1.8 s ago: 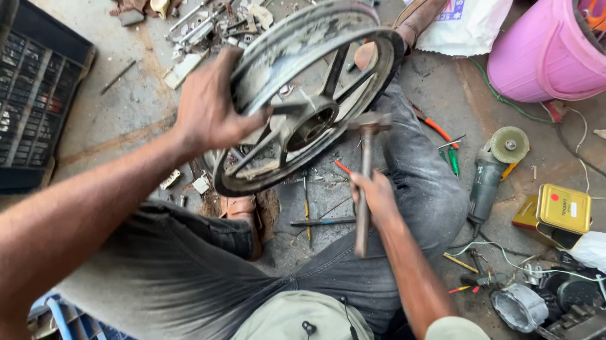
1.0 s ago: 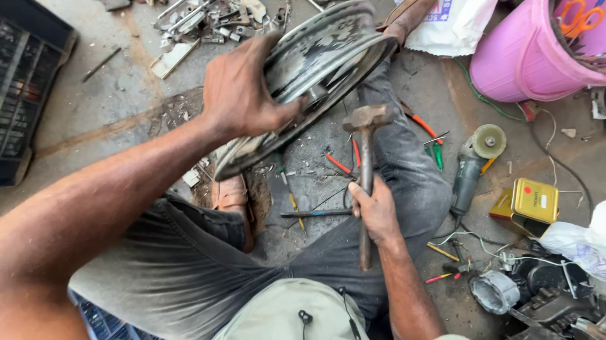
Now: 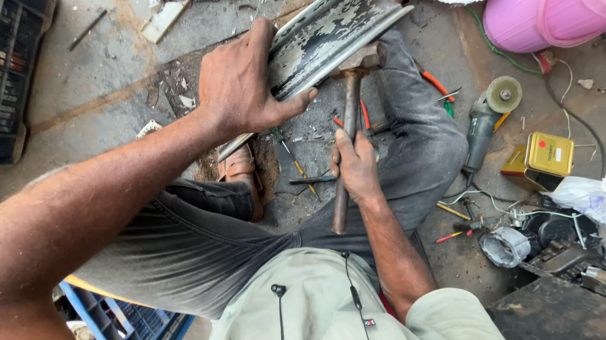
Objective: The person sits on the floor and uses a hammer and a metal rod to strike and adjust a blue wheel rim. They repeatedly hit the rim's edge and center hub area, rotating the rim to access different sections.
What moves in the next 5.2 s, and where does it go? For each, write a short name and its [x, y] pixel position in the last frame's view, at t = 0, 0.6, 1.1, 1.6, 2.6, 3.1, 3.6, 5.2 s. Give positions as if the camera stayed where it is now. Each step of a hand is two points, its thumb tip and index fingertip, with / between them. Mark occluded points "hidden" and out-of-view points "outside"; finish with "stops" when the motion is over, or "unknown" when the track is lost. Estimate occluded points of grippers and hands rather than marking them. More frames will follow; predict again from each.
blue spoked wheel rim: [312, 57] [281, 55] [273, 44] [265, 33] [257, 27] [244, 25] [228, 35] [205, 51]
metal-handled sledge hammer: [349, 127] [326, 135] [330, 121] [330, 121] [323, 127] [348, 89] [313, 74] [309, 47]
yellow screwdriver with green handle: [294, 161] [294, 161] [271, 133] [280, 145] [379, 139] stops
left hand: [309, 90]/[269, 48] [259, 37]/outside unknown
right hand: [340, 129]/[338, 139] [313, 119]/[314, 121] [271, 146]/[280, 138] [288, 160]/[288, 156] [307, 126]/[316, 127] [325, 113]/[333, 104] [297, 90]/[305, 86] [310, 93]/[316, 107]

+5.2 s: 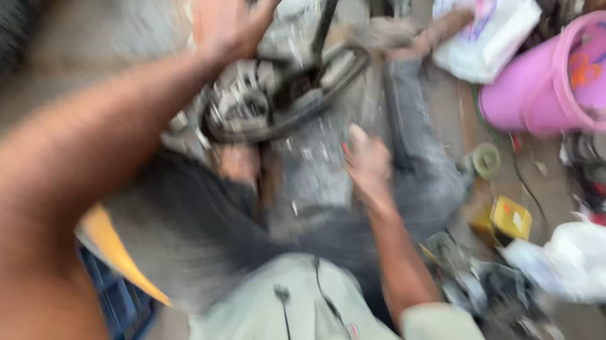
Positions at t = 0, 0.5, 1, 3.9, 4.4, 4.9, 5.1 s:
blue spoked wheel rim: [289, 80] [304, 76] [296, 73] hidden [259, 48] [270, 51] [269, 62]
metal-handled sledge hammer: [371, 99] [395, 123] [422, 151] [339, 144] [341, 146] [355, 134] [357, 135]
left hand: outside/[274, 3] outside outside unknown
right hand: [361, 136]/[360, 149] outside/[577, 191] [410, 174]/[394, 171] [332, 161]/[338, 162] [332, 159]/[336, 154] [344, 150]/[352, 151] [345, 150]/[353, 151]

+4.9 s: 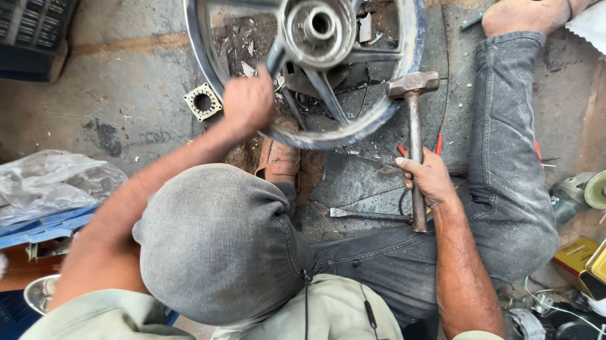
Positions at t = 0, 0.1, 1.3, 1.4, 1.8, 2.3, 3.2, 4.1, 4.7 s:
blue spoked wheel rim: [317, 28] [316, 42] [311, 59] [311, 60] [303, 59] stops
metal-handled sledge hammer: [416, 142] [418, 143] [437, 155] [436, 154] [417, 154] [406, 149] [406, 149] [406, 149] [400, 151]
steel chisel rod: [371, 215] [371, 215] [371, 215] [371, 215] [371, 215] [371, 215] [376, 188] [212, 53] [244, 25]
left hand: [265, 92]/[257, 80] [273, 112]/[264, 99] [292, 136]/[272, 105] [289, 138]/[271, 107] [286, 140]/[264, 107] [284, 140]/[260, 107] [293, 163]/[301, 144] [230, 58]/[219, 47] [253, 24]/[238, 22]
right hand: [398, 161]/[408, 162] [399, 161]/[410, 163] [419, 161]/[425, 162] [417, 160]/[422, 162] [396, 164]/[402, 162] [378, 197]/[382, 192] [359, 198]/[366, 194] [350, 171]/[354, 158] [380, 161]/[381, 152]

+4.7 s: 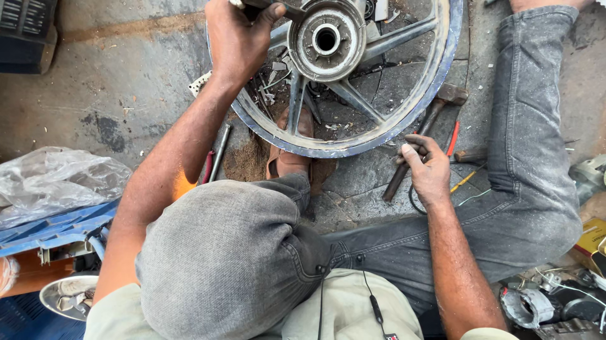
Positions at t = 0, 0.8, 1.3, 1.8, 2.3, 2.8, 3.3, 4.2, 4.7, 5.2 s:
metal-handled sledge hammer: [420, 135] [421, 136] [421, 136] [423, 135] [467, 129] [419, 52] outside [450, 127] [427, 136] [447, 88]
steel chisel rod: [270, 6] [267, 7] [289, 8] [288, 3] outside outside outside outside outside outside
left hand: [281, 4]/[265, 2] [288, 6]/[275, 5] outside unknown
right hand: [405, 148]/[406, 138] [417, 128]/[427, 124] [409, 134]/[419, 132] [411, 138]/[441, 134] [441, 136]/[450, 135] [373, 119]/[395, 53] outside [432, 153]/[424, 146] [412, 162]/[407, 148] [423, 146]/[447, 96]

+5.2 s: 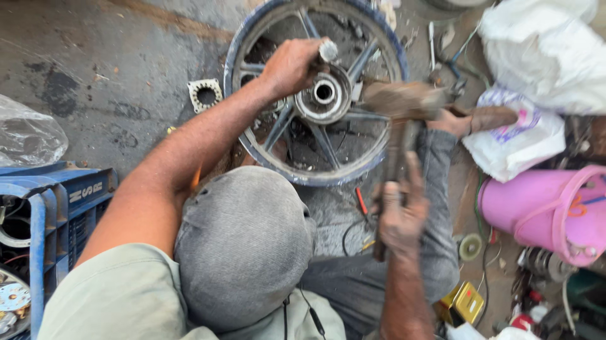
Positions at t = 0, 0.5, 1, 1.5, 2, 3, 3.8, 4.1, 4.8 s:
metal-handled sledge hammer: [395, 161] [369, 111] [425, 152] [406, 163] [385, 124] [403, 153] [398, 190] [391, 191] [471, 135]
steel chisel rod: [325, 55] [332, 59] [331, 57] [324, 50] [337, 62] [329, 31] [328, 38] [330, 42] [339, 50]
left hand: [330, 65]/[332, 52] [329, 58]/[341, 48] [331, 64]/[335, 54] [334, 62]/[334, 52] [329, 70]/[337, 57] [332, 49]/[329, 44] [338, 52]/[326, 48] [337, 54]/[331, 48] [333, 53]/[348, 36]
right hand: [393, 188]/[412, 161] [372, 139]/[385, 102] [416, 180]/[447, 148] [400, 191]/[425, 160] [377, 153]/[399, 120] [400, 173]/[411, 146] [389, 205]/[386, 197] [384, 202]/[380, 198] [428, 124]/[417, 126]

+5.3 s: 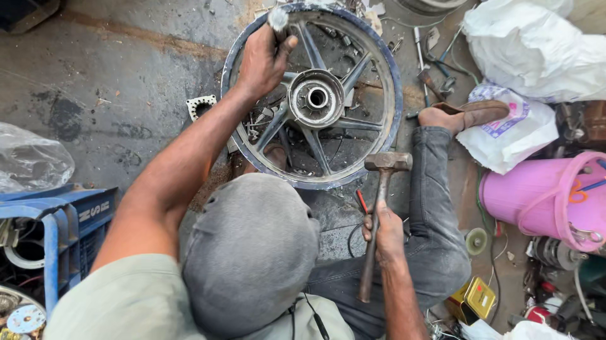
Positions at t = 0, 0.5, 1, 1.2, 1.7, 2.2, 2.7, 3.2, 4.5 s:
blue spoked wheel rim: [315, 98] [310, 101] [300, 109] [301, 109] [312, 108] stops
steel chisel rod: [280, 28] [255, 127] [257, 145] [258, 143] [265, 69] [292, 55] [307, 85] [288, 74] [309, 91]
left hand: [299, 38]/[287, 39] [278, 136]/[264, 117] [271, 153]/[262, 132] [273, 154]/[264, 132] [289, 76]/[278, 86] [305, 54]/[295, 60] [326, 89]/[311, 92] [312, 76]/[305, 90] [334, 86]/[310, 95]
right hand: [384, 201]/[371, 210] [373, 209]/[370, 216] [377, 209]/[376, 216] [374, 210]/[372, 214] [373, 208]/[372, 215] [368, 208]/[368, 214] stops

